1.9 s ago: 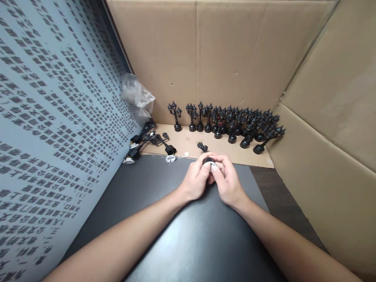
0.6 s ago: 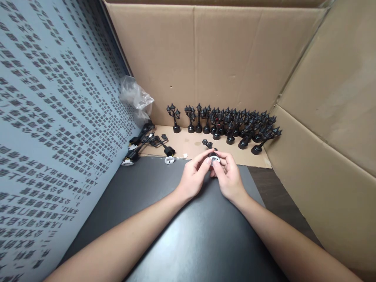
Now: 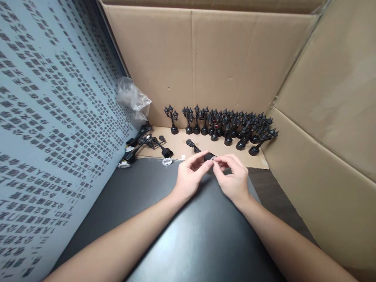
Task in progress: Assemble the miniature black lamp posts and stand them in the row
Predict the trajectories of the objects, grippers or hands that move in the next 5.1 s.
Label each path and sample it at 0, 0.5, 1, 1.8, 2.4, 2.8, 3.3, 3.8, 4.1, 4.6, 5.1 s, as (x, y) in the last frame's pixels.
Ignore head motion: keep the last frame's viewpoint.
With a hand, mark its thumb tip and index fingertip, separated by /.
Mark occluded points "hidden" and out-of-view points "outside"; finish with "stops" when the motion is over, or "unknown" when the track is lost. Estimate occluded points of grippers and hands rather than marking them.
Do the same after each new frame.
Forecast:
miniature black lamp post with white base insert: (200, 151) (198, 153) (200, 153) (205, 156) (209, 157) (209, 157) (207, 155) (207, 159) (206, 160) (205, 158) (208, 157)
left hand: (213, 163)/(209, 152) (212, 163)/(209, 153) (213, 164)/(209, 153) (212, 163)/(208, 153) (209, 162)/(210, 155) (209, 162)/(211, 155) (205, 158)/(207, 151) (207, 162)/(207, 153) stops
right hand: (217, 163)/(214, 161) (216, 164)/(212, 164) (217, 164)/(212, 164) (216, 163)/(214, 163) (213, 162)/(209, 154) (213, 162)/(209, 155) (208, 159)/(205, 150) (212, 165)/(207, 155) (211, 163)/(203, 157) (208, 164)/(202, 156) (213, 162)/(205, 154)

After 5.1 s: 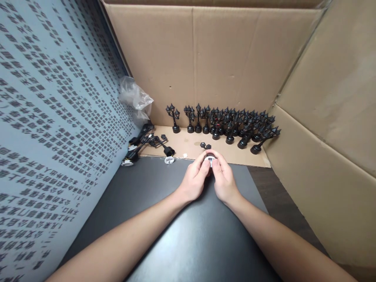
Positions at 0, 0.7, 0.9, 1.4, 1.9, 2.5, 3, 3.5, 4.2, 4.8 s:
left hand: (210, 161)/(214, 151) (207, 161)/(210, 149) (208, 162)/(211, 150) (209, 162)/(209, 152) (210, 159)/(210, 153) (209, 160)/(213, 149) (208, 159)/(215, 154) (208, 160)/(213, 160) (207, 159)/(213, 157) (205, 160)/(211, 157)

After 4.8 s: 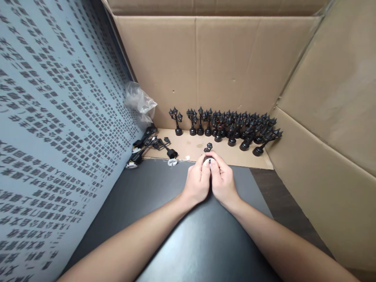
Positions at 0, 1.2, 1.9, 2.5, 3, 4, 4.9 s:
left hand: (209, 162)/(214, 159) (207, 159)/(210, 151) (211, 160)/(215, 157) (213, 161)/(217, 157) (212, 160)/(216, 156) (211, 161)/(214, 154) (207, 159)/(210, 149)
right hand: (213, 162)/(205, 155) (214, 160)/(206, 151) (214, 160)/(206, 153) (216, 161)/(208, 155) (215, 161)/(208, 155) (215, 161)/(207, 153) (213, 164)/(214, 155)

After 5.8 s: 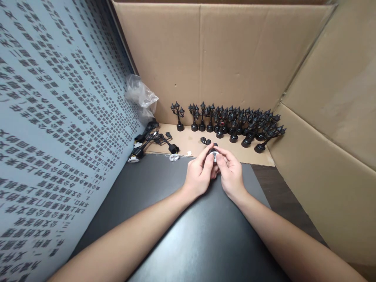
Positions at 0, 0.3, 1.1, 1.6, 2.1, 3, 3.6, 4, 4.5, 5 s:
miniature black lamp post with white base insert: (212, 150) (213, 151) (211, 150) (210, 150) (216, 153) (215, 153) (202, 149) stops
left hand: (212, 156)/(213, 145) (212, 156)/(214, 147) (212, 156)/(213, 146) (212, 155)/(213, 147) (215, 156)/(217, 150) (214, 155)/(212, 154) (203, 149)/(211, 151) (201, 146)/(205, 146) (202, 145)/(204, 147) (201, 144)/(201, 145)
right hand: (217, 155)/(214, 149) (217, 154)/(214, 151) (217, 155)/(214, 151) (216, 156)/(213, 148) (224, 155)/(218, 146) (221, 155)/(214, 148) (222, 157)/(212, 151) (208, 161)/(207, 152) (204, 165)/(208, 153) (205, 165)/(209, 154)

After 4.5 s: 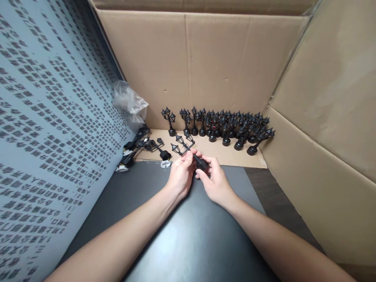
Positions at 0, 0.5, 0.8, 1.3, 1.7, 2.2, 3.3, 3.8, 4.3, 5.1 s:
miniature black lamp post with white base insert: (192, 154) (194, 153) (192, 159) (193, 159) (205, 150) (210, 156) (208, 156) (206, 156) (207, 156) (209, 155)
left hand: (194, 151)/(196, 153) (192, 151)/(194, 151) (188, 149)/(190, 152) (189, 150)/(191, 154) (197, 154)/(199, 152) (208, 162)/(209, 152) (207, 162)/(210, 153) (207, 162)/(210, 154) (205, 161)/(208, 150) (206, 163)/(208, 150)
right hand: (197, 171)/(200, 158) (198, 171)/(202, 159) (200, 175)/(202, 164) (203, 172)/(203, 162) (200, 166)/(209, 158) (204, 166)/(209, 153) (211, 160)/(209, 156) (210, 160)/(208, 159) (209, 160)/(208, 158) (212, 161)/(209, 150)

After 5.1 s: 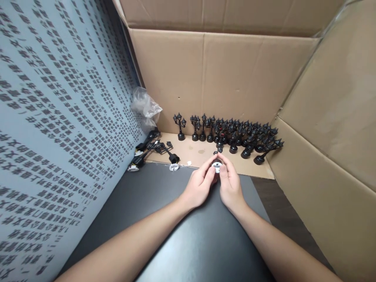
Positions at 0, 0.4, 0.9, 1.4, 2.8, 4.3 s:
miniature black lamp post with white base insert: (217, 161) (215, 162) (213, 163) (215, 163) (205, 158) (204, 158)
left hand: (214, 169)/(217, 157) (214, 169)/(217, 158) (213, 169)/(217, 159) (214, 167)/(217, 159) (203, 163)/(206, 154) (203, 162)/(207, 156)
right hand: (221, 167)/(218, 157) (219, 168)/(215, 160) (217, 167)/(213, 161) (218, 165)/(213, 160) (210, 163)/(204, 155) (208, 162)/(200, 156)

